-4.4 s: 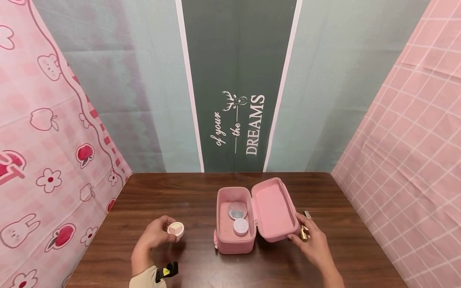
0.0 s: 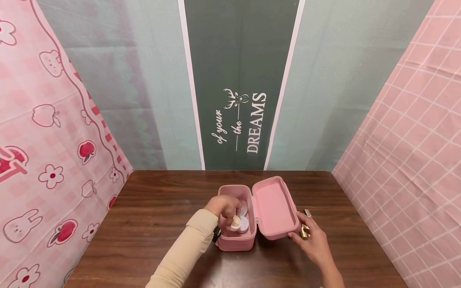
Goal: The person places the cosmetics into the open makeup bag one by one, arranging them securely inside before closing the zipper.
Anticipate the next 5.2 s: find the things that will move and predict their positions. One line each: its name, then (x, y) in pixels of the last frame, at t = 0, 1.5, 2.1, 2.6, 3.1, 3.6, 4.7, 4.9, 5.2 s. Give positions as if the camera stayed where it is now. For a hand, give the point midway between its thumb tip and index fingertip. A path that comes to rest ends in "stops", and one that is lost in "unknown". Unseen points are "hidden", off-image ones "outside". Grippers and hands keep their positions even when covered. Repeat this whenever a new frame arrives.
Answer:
round cream concealer pot: (235, 222) (233, 234) (235, 237) stops
left hand: (235, 224) (239, 234) (242, 206) (226, 195) (224, 196) (223, 199) (221, 212) (221, 211) (219, 202)
right hand: (299, 226) (299, 226) (300, 227) (304, 231) (300, 231) (302, 227) (303, 203) (302, 204) (292, 218)

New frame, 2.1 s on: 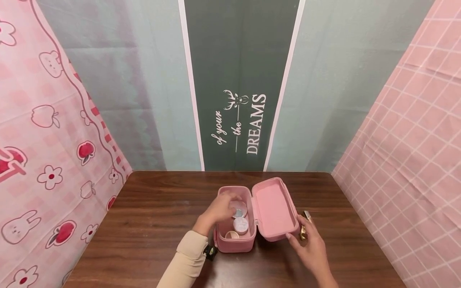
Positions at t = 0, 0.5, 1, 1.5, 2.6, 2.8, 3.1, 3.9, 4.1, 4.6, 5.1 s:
left hand: (242, 207) (226, 196) (224, 197) (222, 200) (221, 213) (221, 212) (218, 203) (220, 201) (219, 203) (217, 212) (216, 217)
right hand: (300, 229) (304, 232) (300, 232) (302, 229) (302, 204) (302, 205) (291, 219) (271, 234) (273, 233) (277, 225) (277, 222)

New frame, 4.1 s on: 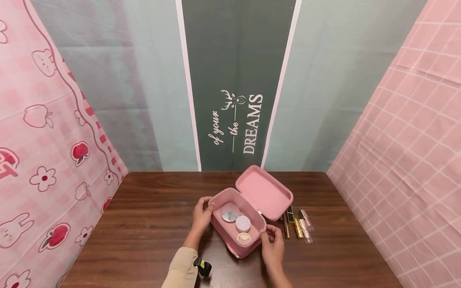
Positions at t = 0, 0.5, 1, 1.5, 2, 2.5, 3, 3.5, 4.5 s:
pink makeup bag: (249, 211) (245, 210) (244, 211) (244, 210) (243, 210) (240, 209) (236, 210) stops
left hand: (217, 203) (215, 212) (214, 217) (216, 207) (217, 206) (214, 216) (216, 227) (219, 230) (216, 221)
right hand: (271, 233) (274, 224) (274, 221) (272, 230) (269, 234) (273, 228) (274, 217) (274, 213) (274, 220)

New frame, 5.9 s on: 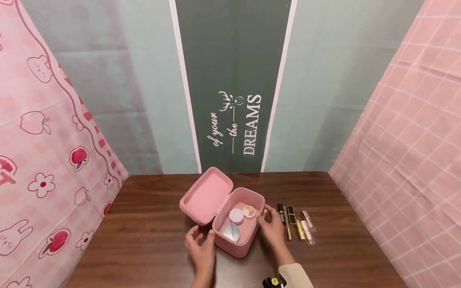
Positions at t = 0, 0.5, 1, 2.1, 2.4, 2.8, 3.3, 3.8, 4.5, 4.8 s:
left hand: (208, 231) (186, 208) (187, 208) (187, 224) stops
right hand: (267, 213) (261, 226) (261, 225) (259, 209) (259, 209) (259, 213) (271, 228) (288, 228) (294, 233) (295, 232)

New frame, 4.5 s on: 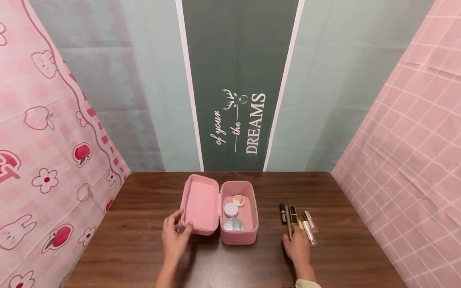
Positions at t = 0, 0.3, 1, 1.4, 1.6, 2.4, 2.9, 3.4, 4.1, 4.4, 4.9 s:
slim bronze makeup pencil: (289, 222) (289, 221) (290, 218) (289, 218) (286, 217) (270, 206) (259, 205) (250, 211) (247, 218) stops
right hand: (295, 233) (297, 233) (299, 233) (300, 232) (298, 228) (281, 218) (267, 214) (259, 210) (256, 213) (255, 216) (266, 220)

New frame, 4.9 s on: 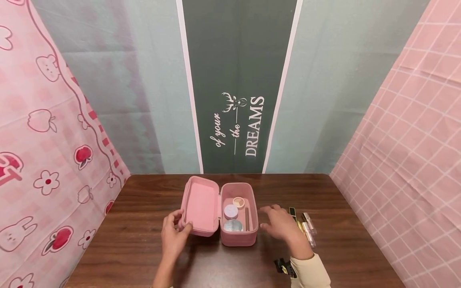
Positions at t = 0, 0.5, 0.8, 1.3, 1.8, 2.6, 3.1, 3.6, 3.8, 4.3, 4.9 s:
round black lipstick tube: (278, 211) (278, 211) (278, 211) (278, 211) (278, 211) (278, 213) (278, 211) (279, 209) (278, 208) (271, 208) (262, 207)
right hand: (266, 220) (277, 222) (278, 222) (280, 219) (284, 218) (283, 222) (284, 218) (286, 220) (286, 220) (280, 219) (271, 218)

